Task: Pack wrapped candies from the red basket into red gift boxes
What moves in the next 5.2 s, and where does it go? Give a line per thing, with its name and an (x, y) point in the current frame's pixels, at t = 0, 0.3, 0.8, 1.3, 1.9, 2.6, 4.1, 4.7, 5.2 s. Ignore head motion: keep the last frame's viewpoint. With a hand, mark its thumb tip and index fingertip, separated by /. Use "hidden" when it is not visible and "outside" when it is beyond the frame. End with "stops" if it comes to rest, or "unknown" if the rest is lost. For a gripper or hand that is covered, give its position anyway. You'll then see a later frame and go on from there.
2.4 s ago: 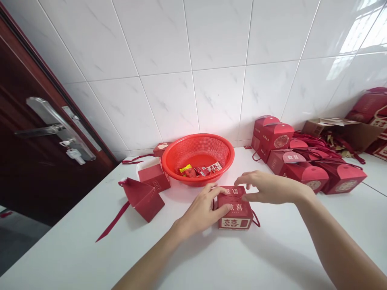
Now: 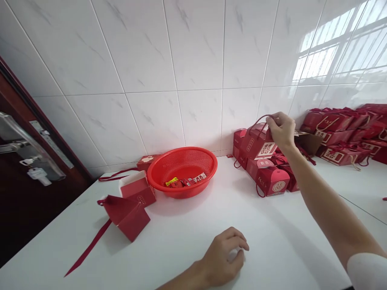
red gift box with cord handles: (258, 147) (264, 152) (259, 155) (263, 154) stops
red gift box with pink wedding couple picture: (128, 217) (128, 217) (128, 217) (128, 217) (128, 217) (121, 233) (206, 230) (206, 229) (201, 225)
loose red ribbon: (90, 247) (90, 247) (90, 247) (90, 247) (90, 247) (82, 258) (144, 197) (109, 225) (109, 225)
left hand: (240, 255)/(250, 254) (241, 259)/(251, 258) (241, 262)/(249, 262) (241, 260)/(250, 261) (224, 226)/(230, 226) (108, 212)/(106, 215) (111, 191)/(110, 187) (105, 194)/(100, 185) (187, 213)/(196, 209)
right hand: (267, 118)/(269, 123) (264, 130)/(264, 134) (261, 136)/(260, 139) (259, 136)/(263, 134) unknown

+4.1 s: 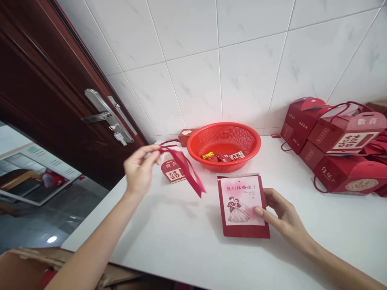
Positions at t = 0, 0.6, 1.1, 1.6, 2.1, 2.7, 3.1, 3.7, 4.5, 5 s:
red gift box with pink wedding couple picture: (243, 206) (243, 205) (239, 201) (237, 208) (237, 206) (239, 213) (239, 214) (229, 197) (229, 205) (229, 205)
loose red ribbon: (184, 164) (161, 179) stops
left hand: (160, 153)/(158, 150) (156, 156)/(152, 148) (226, 186)/(234, 185) (231, 193)/(232, 180) (234, 197)/(232, 179) (227, 192)/(231, 181) (218, 198)/(231, 177) (208, 188)/(223, 172) (211, 174)/(215, 161) (210, 168)/(214, 171)
right hand: (255, 205)/(251, 196) (255, 204)/(253, 196) (250, 207)/(252, 195) (260, 205)/(248, 188) (246, 192)/(239, 192) (244, 188)/(259, 205) (251, 189)/(265, 206) (241, 183)/(245, 191) (236, 174)/(236, 173) (228, 177)/(227, 174)

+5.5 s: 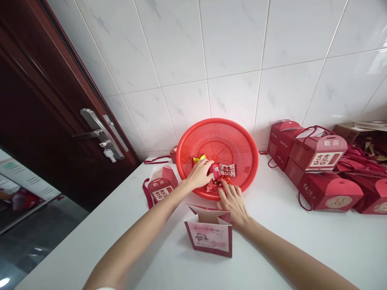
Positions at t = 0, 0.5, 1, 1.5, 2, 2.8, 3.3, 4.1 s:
red plastic basket: (217, 158) (220, 156) (219, 156) (216, 153) (218, 150) (219, 149) (219, 150) (212, 146)
left hand: (210, 174)/(215, 163) (222, 171)/(222, 161) (230, 178)/(230, 166) (230, 177)/(228, 177) (228, 168)/(231, 169) (221, 171)/(219, 160) (218, 163)/(215, 153) (211, 161)/(209, 157)
right hand: (219, 197)/(218, 192) (215, 197)/(214, 183) (216, 197)/(213, 184) (217, 196)/(216, 183) (217, 193)/(220, 180) (222, 192)/(218, 183) (221, 192)/(216, 182) (221, 171)/(220, 172)

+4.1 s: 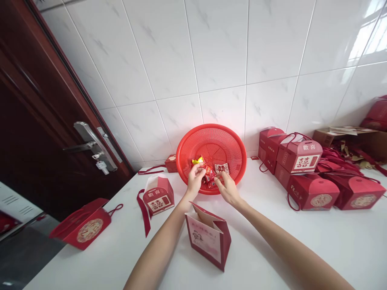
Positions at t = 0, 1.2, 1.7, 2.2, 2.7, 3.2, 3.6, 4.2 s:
bunch of red wrapped candies: (209, 172) (216, 163) (217, 167) (216, 167) (208, 164) (211, 162) stops
left hand: (206, 169)/(203, 165) (196, 169)/(201, 165) (204, 175)/(205, 176) (205, 176)/(207, 177) (205, 162)/(209, 167) (198, 161)/(203, 161) (199, 180)/(207, 173) (200, 169)/(204, 169)
right hand: (215, 178)/(214, 179) (215, 158)/(218, 162) (216, 160)/(221, 165) (213, 163)/(216, 166) (209, 162)/(209, 164) (211, 158)/(211, 161) (214, 156)/(216, 160) (214, 156)/(216, 161)

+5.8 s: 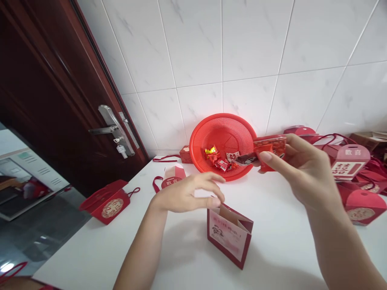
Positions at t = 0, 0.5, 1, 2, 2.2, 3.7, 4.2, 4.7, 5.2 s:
red gift box with pink wedding couple picture: (229, 233) (236, 211) (237, 208) (246, 223) (247, 230) (237, 222) (237, 221) (242, 222) (236, 208)
bunch of red wrapped candies: (266, 151) (280, 148) (250, 173) (254, 190) (252, 200) (235, 214) (235, 208) (242, 215) hidden
left hand: (222, 202)/(228, 204) (236, 204)/(240, 194) (238, 204)/(238, 184) (245, 243)/(262, 208) (246, 247)/(263, 215) (237, 234)/(243, 211) (236, 229)/(249, 202) (239, 220)/(252, 193) (228, 190)/(240, 172)
right hand: (260, 153)/(261, 146) (273, 150)/(273, 143) (243, 178)/(250, 175) (248, 199)/(254, 195) (255, 209)/(254, 208) (244, 216)/(243, 231) (253, 210)/(256, 226) unknown

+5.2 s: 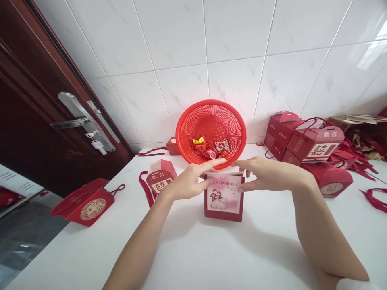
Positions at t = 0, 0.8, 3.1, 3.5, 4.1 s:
red gift box with pink wedding couple picture: (224, 196) (227, 181) hidden hidden (357, 180)
red gift box with rounded flaps and double-happiness label: (161, 177) (161, 177) (162, 178) (188, 183) (219, 192)
left hand: (215, 180)/(227, 161) (205, 161)/(210, 156) (155, 169)/(150, 159) (168, 166)/(177, 159) (198, 180)/(210, 174)
right hand: (237, 188)/(231, 173) (233, 160)/(234, 162) unknown

